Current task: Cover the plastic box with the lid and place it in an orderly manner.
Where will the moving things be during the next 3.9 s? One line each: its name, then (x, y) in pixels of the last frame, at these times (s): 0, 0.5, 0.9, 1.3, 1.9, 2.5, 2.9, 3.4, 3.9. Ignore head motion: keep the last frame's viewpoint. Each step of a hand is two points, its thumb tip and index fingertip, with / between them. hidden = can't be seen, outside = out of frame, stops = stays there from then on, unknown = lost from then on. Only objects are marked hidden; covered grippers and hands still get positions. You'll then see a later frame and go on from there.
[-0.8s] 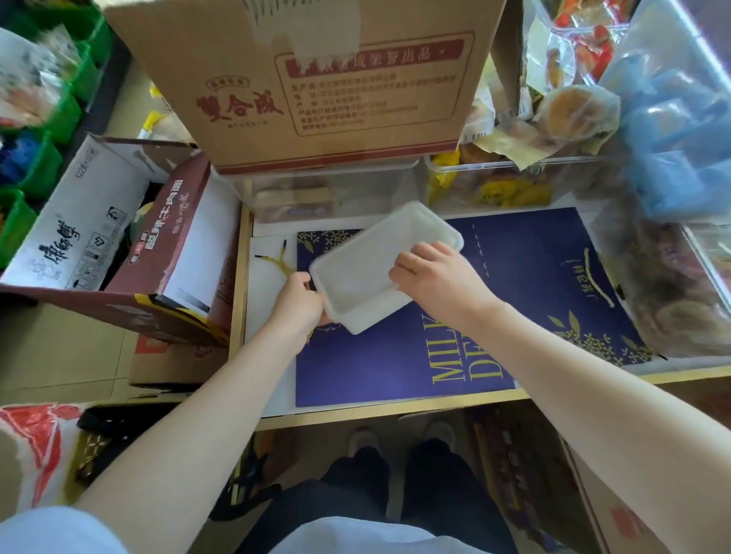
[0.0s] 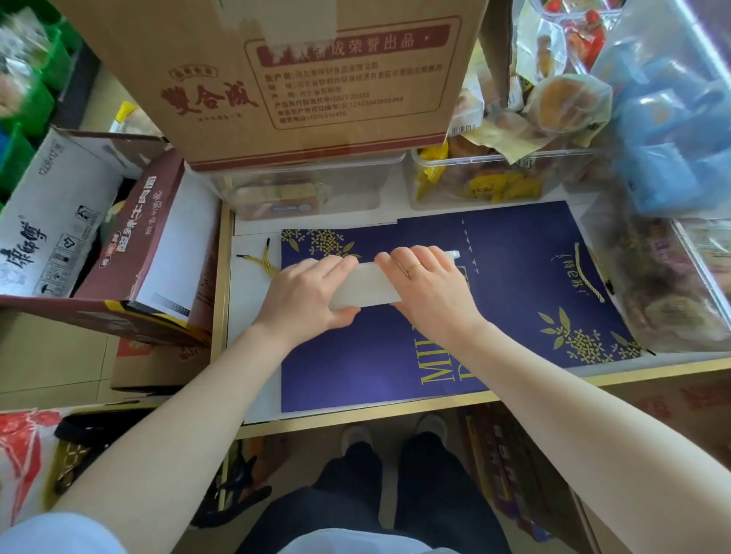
translucent white plastic box with lid: (375, 283) (372, 274) (348, 266) (394, 249) (373, 324) (366, 330) (363, 293) (315, 255) (304, 240)
left hand: (355, 305)/(351, 261) (364, 309)/(348, 238) (348, 293)/(360, 275) (326, 317)/(361, 269) (350, 281)/(340, 267) (368, 289)/(354, 264) (321, 243)/(328, 254) (267, 256)/(288, 258) (286, 274)/(302, 279)
right hand: (396, 302)/(386, 256) (377, 289)/(392, 221) (430, 230)/(435, 219) (434, 234)/(427, 270) (428, 212)/(405, 256) (348, 226)/(389, 266) (402, 242)/(398, 272) (395, 258)/(373, 281) (377, 258)/(366, 238)

